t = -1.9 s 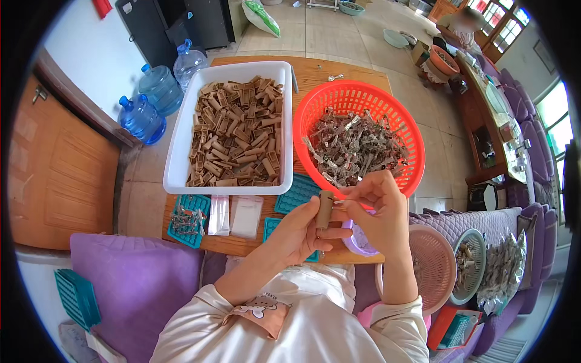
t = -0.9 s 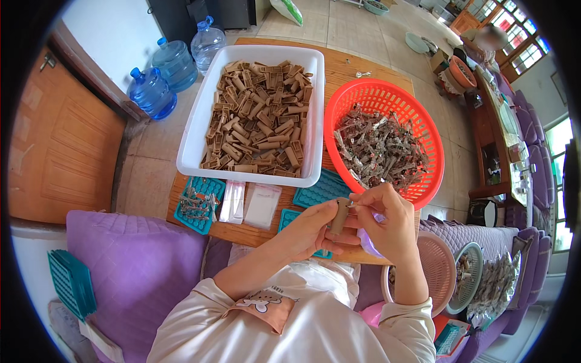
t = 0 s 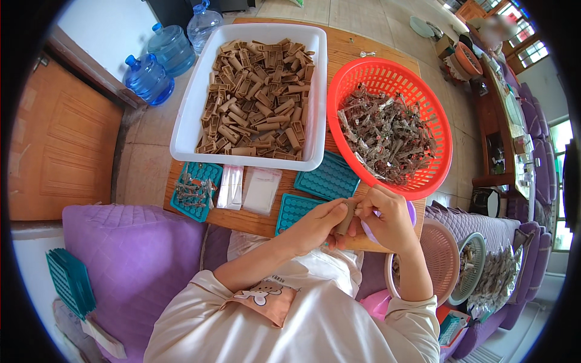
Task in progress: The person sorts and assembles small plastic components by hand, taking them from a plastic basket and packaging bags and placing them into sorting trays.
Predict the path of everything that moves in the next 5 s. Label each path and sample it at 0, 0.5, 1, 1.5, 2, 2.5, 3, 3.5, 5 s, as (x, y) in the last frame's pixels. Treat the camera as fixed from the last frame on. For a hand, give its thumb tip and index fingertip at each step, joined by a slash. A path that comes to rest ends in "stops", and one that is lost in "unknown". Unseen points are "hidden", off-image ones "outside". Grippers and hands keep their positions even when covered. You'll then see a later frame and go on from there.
brown plastic half shell: hidden hidden hidden hidden (312, 106) (334, 198) (305, 209) (309, 231) (307, 215)
LED module with wire bundle: hidden hidden hidden hidden (443, 138) (379, 192) (350, 197) (359, 226) (344, 215)
left hand: (344, 201)/(360, 205) (343, 208)/(357, 223) (307, 122)/(296, 115) (294, 122)/(291, 118) (317, 113)/(322, 105) (362, 204)/(362, 186) (339, 214)/(323, 192) (345, 235)/(333, 221) (337, 221)/(328, 205)
right hand: (364, 211)/(372, 212) (361, 222)/(362, 216) (444, 260)/(446, 254) (393, 149)/(386, 139) (448, 120)/(443, 109) (380, 192)/(392, 179) (355, 204)/(365, 196) (357, 217)/(362, 205) (347, 230)/(351, 199)

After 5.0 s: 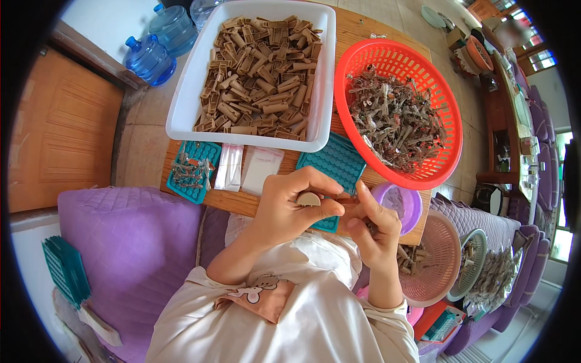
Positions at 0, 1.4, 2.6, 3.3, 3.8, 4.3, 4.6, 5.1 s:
brown plastic half shell: (309, 200) (337, 186) (321, 177) (307, 169) (249, 192) (260, 214) (265, 216) (263, 221)
LED module with wire bundle: (350, 201) (345, 193) (324, 181) (309, 170) (250, 193) (261, 215) (265, 216) (263, 221)
silver button cell: (282, 215) (282, 215) (282, 215) (282, 215) (282, 215) (281, 215) (266, 211) hidden
left hand: (341, 208)/(332, 190) (337, 197)/(343, 167) (314, 175)/(322, 153) (305, 171)/(309, 149) (248, 188)/(255, 175) (260, 212)/(266, 199) (266, 216)/(271, 202) (261, 217)/(270, 209)
right hand: (351, 218)/(358, 184) (349, 198)/(358, 194) (337, 199)/(350, 181) (318, 186)/(324, 153) (295, 213)/(296, 192) (291, 219)/(288, 210) (275, 220)/(271, 213) (286, 216)/(285, 206)

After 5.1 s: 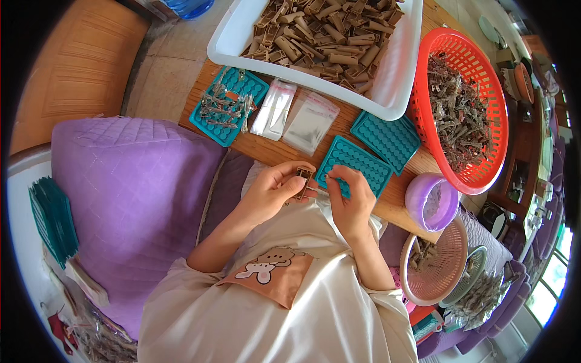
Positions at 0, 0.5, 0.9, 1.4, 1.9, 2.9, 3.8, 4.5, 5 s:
brown plastic half shell: (302, 181) (313, 187) (323, 190) (331, 194) (335, 195) (288, 169) (293, 171) stops
LED module with wire bundle: (302, 181) (313, 185) (324, 188) (332, 192) (335, 193) (288, 171) (293, 173) stops
empty teal battery tray: (355, 167) (355, 167) (355, 167) (355, 167) (355, 167) (352, 172) (378, 151) (363, 177) (408, 169)
silver button cell: hidden hidden hidden (332, 192) (317, 183) (288, 167) (294, 167) stops
silver button cell: (328, 176) (318, 181) (327, 185) (335, 188) (338, 192) (289, 163) (296, 164) stops
left hand: (303, 177)/(313, 170) (315, 183)/(324, 173) (325, 186)/(334, 177) (332, 191)/(343, 180) (334, 198)/(343, 185) (288, 161)/(299, 156) (294, 163)/(304, 158) stops
right hand: (329, 181)/(334, 171) (323, 190)/(327, 184) (333, 190)/(336, 183) (344, 191)/(349, 188) (340, 198)/(344, 194) (361, 188)/(367, 153) (406, 145)/(406, 127) (368, 215)/(373, 198) (416, 212)/(420, 210)

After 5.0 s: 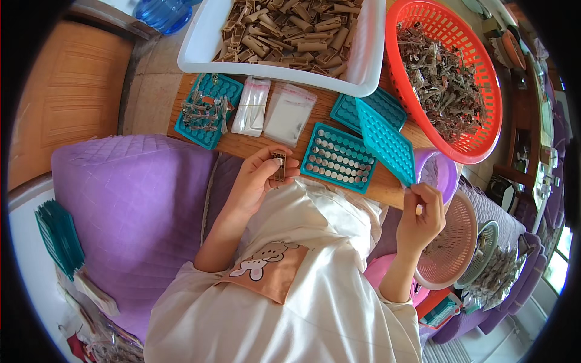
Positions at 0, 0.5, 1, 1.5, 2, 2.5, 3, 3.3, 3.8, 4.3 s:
brown plastic half shell: (278, 167) (283, 172) (289, 178) (301, 181) (309, 182) (338, 196) (344, 202) (335, 179) (336, 148) (355, 137)
LED module with wire bundle: (278, 169) (283, 174) (289, 180) (301, 183) (309, 184) (338, 196) (344, 202) (335, 180) (336, 149) (356, 138)
empty teal battery tray: (386, 142) (370, 118) stops
silver button cell: (278, 163) (284, 169) (290, 175) (301, 179) (310, 179) hidden hidden hidden hidden (358, 137)
silver button cell: (279, 161) (285, 166) (292, 173) (303, 176) (311, 176) hidden hidden hidden hidden (358, 134)
silver button cell: hidden hidden (362, 181) (362, 181) (368, 183) (346, 200) hidden hidden hidden (357, 129)
right hand: (411, 190)/(414, 188) (392, 156)/(393, 144) (366, 181)/(379, 183) (366, 183)/(376, 180) (368, 187)/(374, 181) (348, 204)/(354, 200) (355, 205)/(358, 186) (329, 110)/(321, 85) (314, 2)/outside (384, 157)/(396, 132)

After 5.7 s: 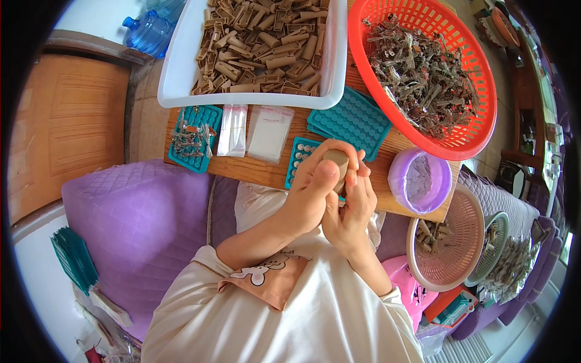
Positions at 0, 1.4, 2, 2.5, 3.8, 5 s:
brown plastic half shell: (333, 171) (354, 172) (356, 181) (349, 190) (327, 176) hidden
LED module with wire bundle: hidden (354, 211) (346, 216) (332, 220) hidden hidden
brown plastic cover shell: (337, 167) (358, 171) (359, 181) (352, 189) (330, 176) hidden
small clear plastic tab: hidden (423, 176) (372, 171) (366, 179) hidden hidden
left hand: (332, 169)/(355, 163) (339, 152)/(361, 156) (344, 159)/(367, 170) (345, 168)/(364, 172) (325, 153)/(344, 165) (312, 154)/(321, 145)
right hand: (322, 184)/(338, 166) (430, 177)/(429, 171) (379, 174)/(383, 172) (374, 179)/(381, 177) (348, 172)/(355, 169) (441, 237)/(443, 228)

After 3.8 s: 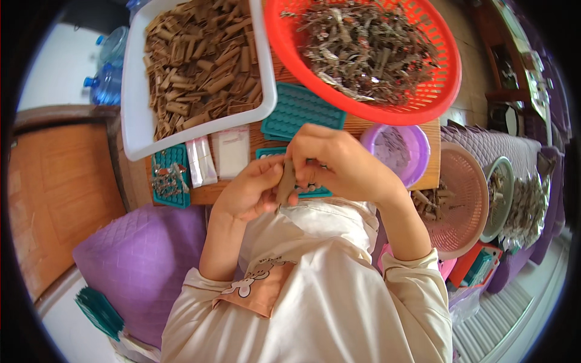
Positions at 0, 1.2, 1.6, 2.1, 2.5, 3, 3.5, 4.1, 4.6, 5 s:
LED module with wire bundle: hidden hidden hidden hidden hidden hidden (430, 6) (444, 53) (405, 40) (435, 33)
brown plastic half shell: hidden hidden hidden hidden hidden hidden hidden hidden (213, 63) (209, 76)
left hand: (276, 161)/(303, 164) (268, 164)/(275, 153) (261, 164)/(267, 153) (264, 160)/(268, 151) (262, 159)/(265, 151) (217, 123)/(228, 117) (216, 50)/(220, 45) (232, 49)/(228, 40) (224, 68)/(217, 58) (218, 77)/(211, 70)
right hand: (304, 172)/(308, 167) (443, 201)/(443, 190) (449, 203)/(449, 192) (458, 196)/(461, 190) (461, 199)/(463, 188) (377, 58)/(390, 44) outside (462, 56)/(450, 43) (420, 32)/(414, 24) (449, 38)/(438, 27)

